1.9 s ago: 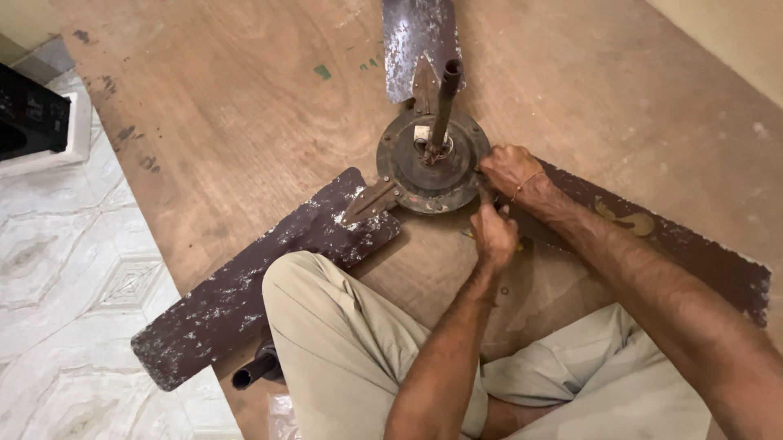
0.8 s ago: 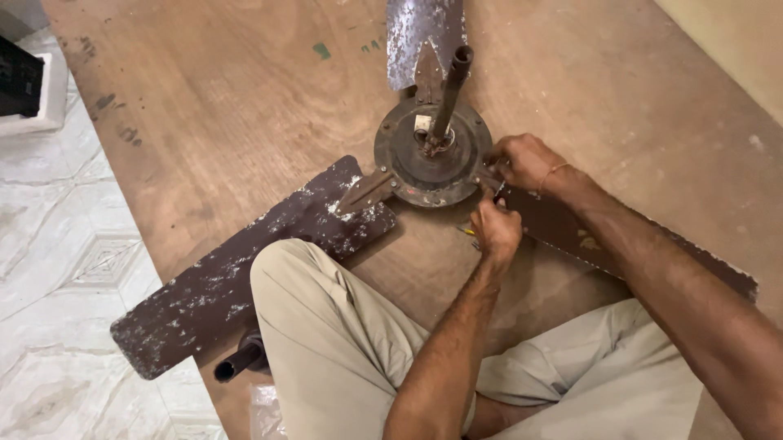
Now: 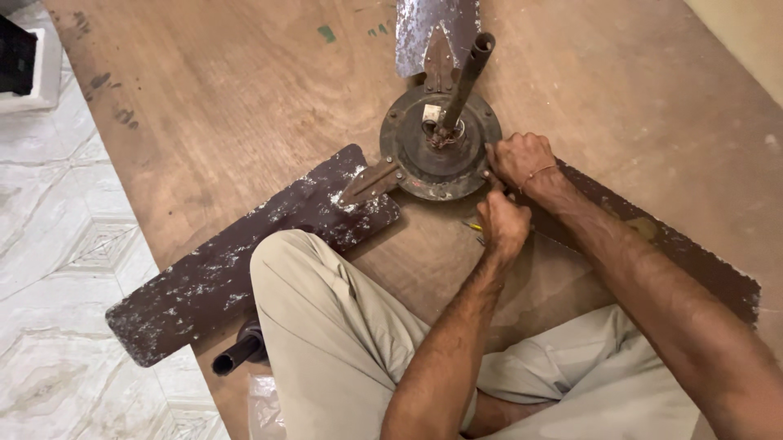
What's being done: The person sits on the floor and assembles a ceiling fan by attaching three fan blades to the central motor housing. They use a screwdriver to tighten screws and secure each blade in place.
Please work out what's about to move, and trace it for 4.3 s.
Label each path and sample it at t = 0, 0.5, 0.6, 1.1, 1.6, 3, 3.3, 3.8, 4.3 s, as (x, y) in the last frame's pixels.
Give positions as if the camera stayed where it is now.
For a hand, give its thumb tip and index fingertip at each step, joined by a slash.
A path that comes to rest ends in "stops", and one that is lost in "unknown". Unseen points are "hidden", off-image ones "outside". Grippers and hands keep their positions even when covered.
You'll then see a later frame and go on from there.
brown fan blade with gold motif: (642, 235) (607, 233) (624, 227) (602, 237) (640, 232) (639, 231) (641, 232) (643, 234) (646, 244)
left hand: (519, 206)/(503, 178) (517, 203)/(510, 192) (517, 204)/(508, 190) (512, 202)/(504, 192) (514, 207)/(507, 203) (512, 203)/(507, 196) (513, 210)/(508, 202) (513, 208)/(506, 202) (514, 203)/(506, 194)
right hand: (487, 148)/(508, 158) (503, 160)/(493, 150) (497, 157)/(498, 150) (500, 159)/(494, 150) (499, 156)/(505, 151) (497, 163)/(501, 152) (507, 166)/(495, 152) (505, 164)/(499, 152) (499, 149)/(509, 153)

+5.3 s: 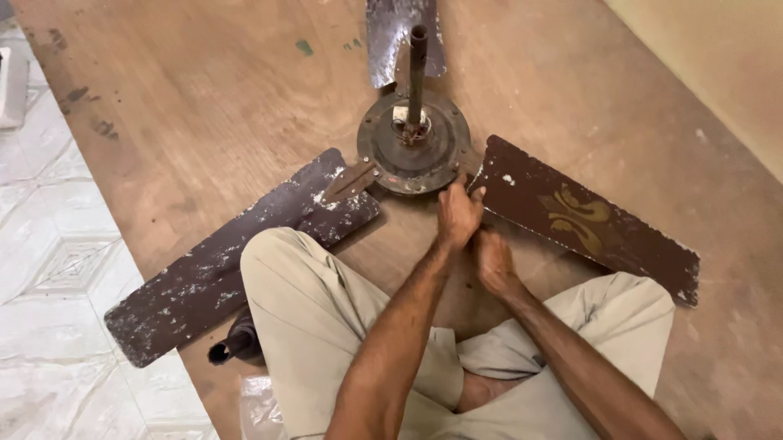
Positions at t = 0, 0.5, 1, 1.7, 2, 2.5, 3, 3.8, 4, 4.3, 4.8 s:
brown fan blade with gold motif: (585, 220) (583, 219) (590, 221) (578, 211) (578, 210) (579, 210) (579, 207) (586, 206) stops
left hand: (483, 186)/(465, 170) (472, 183)/(466, 193) (479, 191)/(475, 201) (475, 190)/(472, 200) (476, 190)/(474, 199) (478, 192)/(472, 198) (482, 197)/(475, 199) (482, 199)/(473, 200) (481, 200)/(477, 202) stops
right hand: (477, 238)/(474, 235) (492, 181)/(489, 178) (478, 154)/(473, 146) (476, 158)/(480, 131) (476, 157)/(477, 141) (462, 160)/(460, 153) (467, 161)/(454, 153) (453, 163)/(464, 161) (451, 162)/(471, 163) (447, 160)/(471, 163) (459, 143)/(476, 155)

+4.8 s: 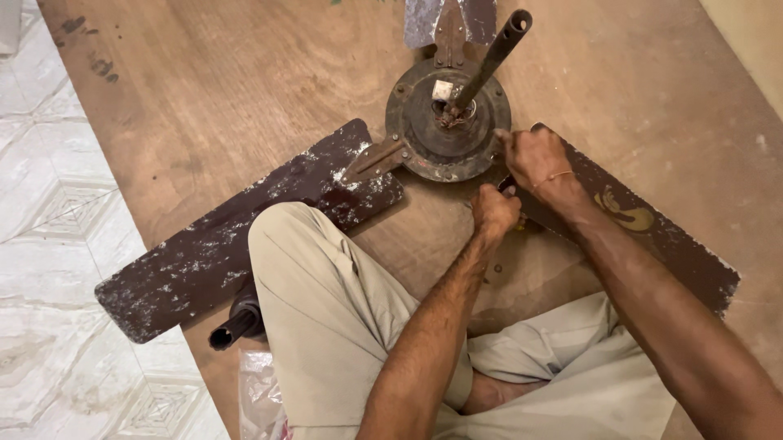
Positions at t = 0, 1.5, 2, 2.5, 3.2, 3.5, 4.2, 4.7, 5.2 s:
brown fan blade with gold motif: (634, 220) (632, 219) (632, 223) (630, 221) (628, 217) (630, 216) (598, 231) (599, 222) (598, 224)
right hand: (501, 136)/(516, 151) (494, 162)/(505, 160) (487, 154)/(508, 167) (491, 166)/(493, 154) (505, 170)/(502, 159) (493, 164)/(506, 164) (499, 158)/(502, 153) (504, 167)/(501, 153) (498, 161)/(503, 154)

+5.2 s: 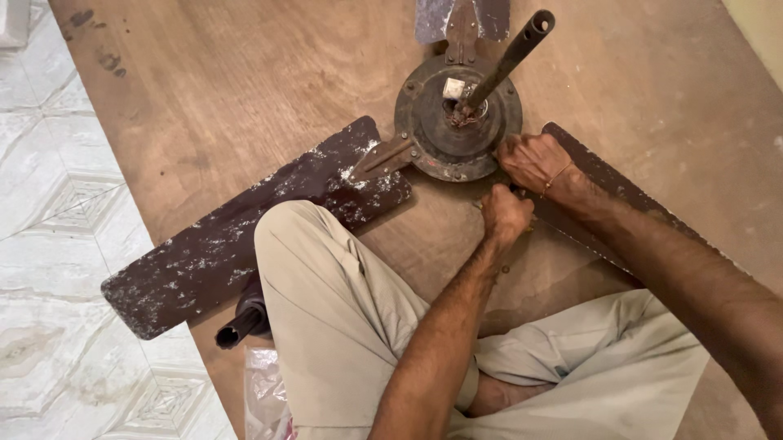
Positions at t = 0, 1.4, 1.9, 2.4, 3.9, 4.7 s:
brown fan blade with gold motif: (612, 222) (639, 218) (620, 208) (641, 220) (648, 232) (637, 223)
yellow screwdriver: hidden hidden hidden hidden (608, 219) (562, 125)
left hand: (527, 203)/(515, 202) (529, 198)/(520, 201) (522, 203)/(514, 199) (524, 201)/(517, 196) (542, 191)/(516, 184) (521, 162)/(519, 130)
right hand: (509, 157)/(515, 150) (497, 149)/(509, 156) (514, 164)/(511, 145) (501, 154)/(510, 158) (652, 209)/(621, 209) (553, 126)/(562, 117)

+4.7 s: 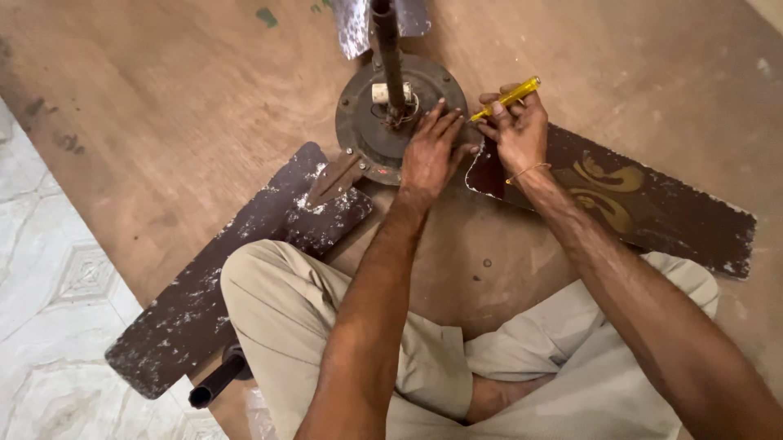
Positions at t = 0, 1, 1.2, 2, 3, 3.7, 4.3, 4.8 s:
yellow screwdriver: (507, 99) (475, 110) (478, 107) (476, 115) (492, 139) (472, 192) (460, 225) (460, 225)
left hand: (472, 148)/(461, 115) (468, 149)/(458, 116) (464, 147)/(459, 116) (458, 144)/(456, 122) (455, 124)/(447, 116) (463, 127)/(449, 120) (458, 125)/(449, 121) (455, 129)/(448, 122)
right hand: (497, 103)/(506, 89) (482, 118)/(464, 104) (468, 118)/(469, 105) (461, 116)/(466, 105) (486, 131)/(503, 102) (463, 227)/(453, 215) (467, 176)/(471, 166) (457, 161)/(460, 143)

